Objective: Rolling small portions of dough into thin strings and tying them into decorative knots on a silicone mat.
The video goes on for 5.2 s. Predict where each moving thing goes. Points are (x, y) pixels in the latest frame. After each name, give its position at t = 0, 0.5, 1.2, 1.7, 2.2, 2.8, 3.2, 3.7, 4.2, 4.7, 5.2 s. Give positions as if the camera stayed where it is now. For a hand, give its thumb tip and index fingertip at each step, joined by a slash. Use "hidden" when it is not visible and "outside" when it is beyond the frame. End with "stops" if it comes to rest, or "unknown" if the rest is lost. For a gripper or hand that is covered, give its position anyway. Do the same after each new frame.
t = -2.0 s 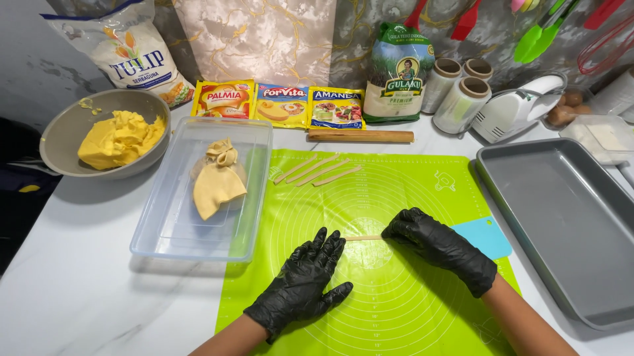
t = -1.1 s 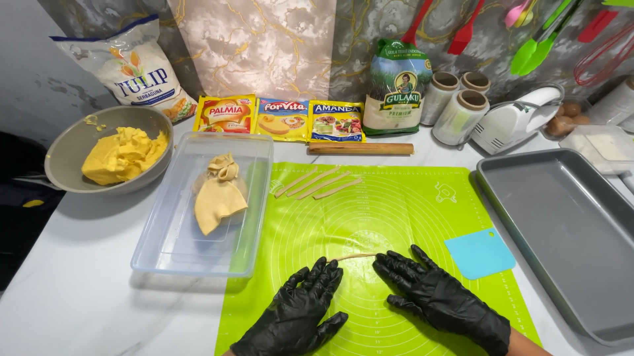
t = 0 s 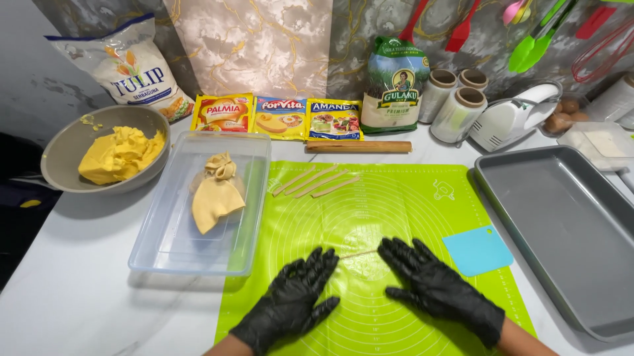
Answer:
thin dough strip: (358, 254) (361, 264) (365, 279) (363, 264) (371, 263) (371, 258) (373, 254) (371, 259) (374, 256) (376, 259) (381, 238)
left hand: (335, 301)/(335, 258) (362, 302)/(354, 254) (334, 338)/(336, 293) (332, 304)/(327, 258) (344, 330)/(346, 287) (367, 339)/(374, 299) (361, 329)/(367, 294) (356, 331)/(363, 296) (368, 345)/(372, 305) (369, 296)/(391, 294) (374, 291)/(372, 291)
right hand: (387, 293)/(379, 250) (362, 313)/(357, 261) (403, 323)/(395, 276) (403, 308)/(396, 262) (404, 289)/(399, 248) (378, 251)/(374, 211) (386, 229)/(372, 212) (397, 242)/(386, 228) (390, 241)/(379, 214) (377, 229)/(362, 208) (386, 214)/(374, 212)

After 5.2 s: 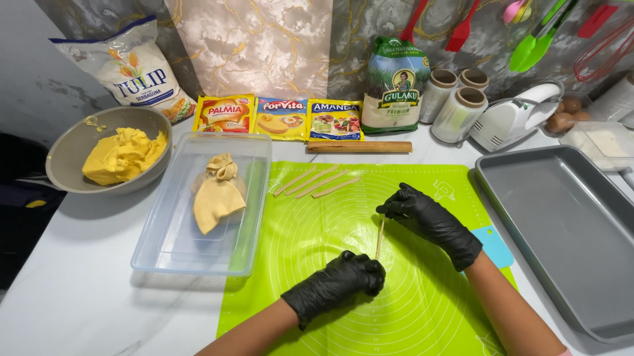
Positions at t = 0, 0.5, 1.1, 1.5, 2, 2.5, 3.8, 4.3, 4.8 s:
thin dough strip: (380, 237) (359, 262) (361, 261) (365, 251) (369, 239) (368, 245) (366, 244) (409, 231) (511, 181)
left hand: (374, 289)/(372, 290) (358, 246)/(359, 239) (363, 248)/(366, 229) (356, 241)/(365, 222) (356, 256)/(361, 221) (364, 257)/(368, 240) (355, 243)/(357, 245) (354, 245)/(368, 242) (354, 240)/(368, 239)
right hand: (385, 214)/(374, 211) (372, 250)/(363, 236) (365, 257)/(357, 240) (371, 244)/(365, 235) (379, 237)/(368, 229) (384, 247)/(374, 239) (390, 246)/(378, 235) (423, 227)/(410, 212) (518, 176)/(517, 171)

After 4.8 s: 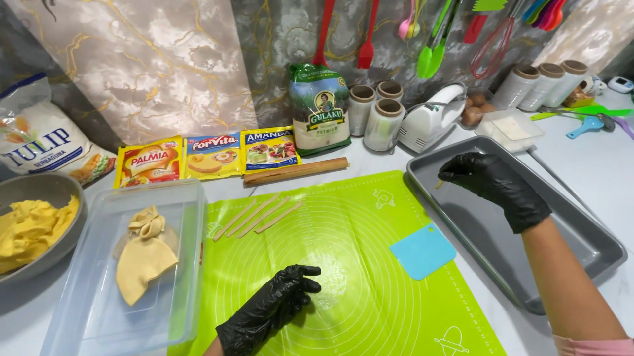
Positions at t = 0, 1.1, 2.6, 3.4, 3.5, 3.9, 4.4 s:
thin dough strip: (439, 184) (426, 177) (426, 177) (426, 178) hidden hidden hidden
right hand: (443, 178)/(442, 174) (439, 177)/(438, 174) (432, 185)/(423, 173) (432, 179)/(417, 170) (434, 185)/(423, 177) (434, 186)/(425, 181) (419, 165)/(414, 158)

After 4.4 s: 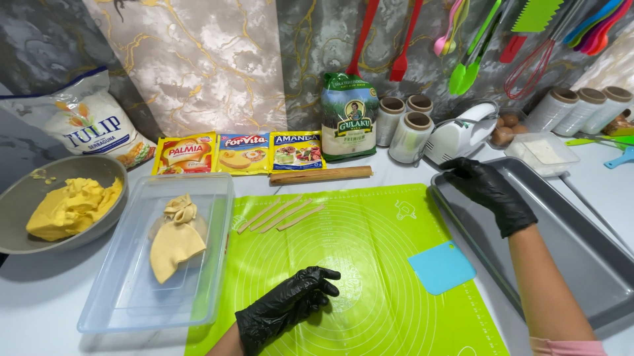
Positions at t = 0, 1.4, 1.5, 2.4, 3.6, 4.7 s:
thin dough strip: (300, 218) (289, 256) (290, 259) (341, 270) hidden (334, 290)
left hand: (320, 275)/(337, 276) (252, 254)/(267, 220) (275, 268)/(275, 222) (341, 314)/(320, 258) (343, 345)/(332, 285) (299, 336)/(293, 292)
right hand: (442, 180)/(438, 172) (298, 235)/(290, 201) (311, 248)/(300, 215) (359, 282)/(354, 249) (337, 341)/(331, 290) (381, 333)/(371, 289)

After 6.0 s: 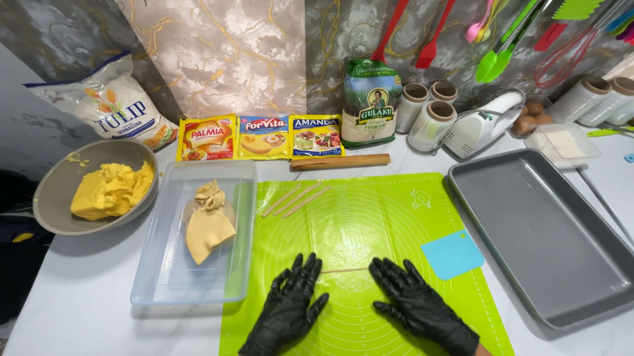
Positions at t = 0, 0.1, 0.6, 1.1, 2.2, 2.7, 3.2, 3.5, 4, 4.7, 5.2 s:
thin dough strip: (345, 270) (342, 263) (343, 263) (350, 261) (351, 254) (359, 258) (358, 258) (359, 265) (366, 255) (356, 239) (348, 241)
left hand: (326, 297)/(321, 262) (319, 286)/(314, 251) (315, 296)/(307, 259) (329, 319)/(325, 282) (347, 304)/(354, 274) (337, 315)/(338, 281) (349, 328)/(349, 291) (362, 336)/(365, 300) (369, 294)/(381, 279) (336, 232)/(337, 227) (350, 233)/(348, 210)
right hand: (375, 305)/(369, 267) (376, 286)/(371, 250) (372, 306)/(367, 267) (380, 282)/(377, 247) (350, 235)/(349, 209) (389, 269)/(380, 245) (373, 250)/(365, 223) (361, 239)/(354, 211) (370, 232)/(351, 218) (378, 227)/(369, 222) (357, 238)/(349, 226)

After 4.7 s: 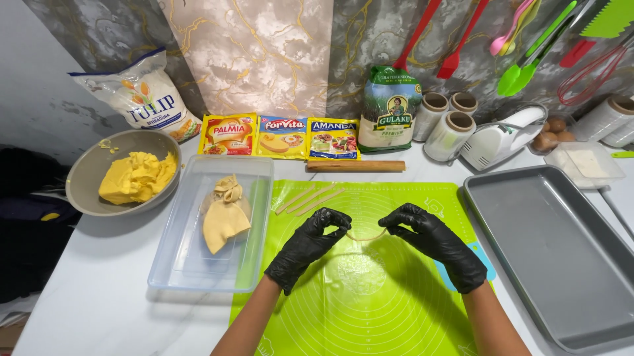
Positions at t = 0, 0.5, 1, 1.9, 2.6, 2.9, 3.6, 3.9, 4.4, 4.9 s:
thin dough strip: (367, 239) (359, 239) (366, 223) (370, 235) (374, 226) (365, 227) (454, 211) (500, 201) (495, 184) (491, 183)
left hand: (347, 230)/(349, 226) (361, 232)/(361, 209) (356, 233)/(351, 191) (359, 236)/(377, 224) (359, 234)/(367, 224) (352, 224)/(361, 223) (350, 228)/(361, 222) (353, 229)/(363, 223) (357, 219)/(366, 216) (356, 219)/(366, 216)
right hand: (388, 229)/(381, 223) (368, 237)/(361, 224) (373, 225)/(370, 217) (393, 228)/(386, 228) (388, 230)/(380, 221) (384, 234)/(375, 224) (470, 216)/(461, 204) (511, 200)/(506, 191) (501, 179)/(503, 178) (495, 178)/(497, 176)

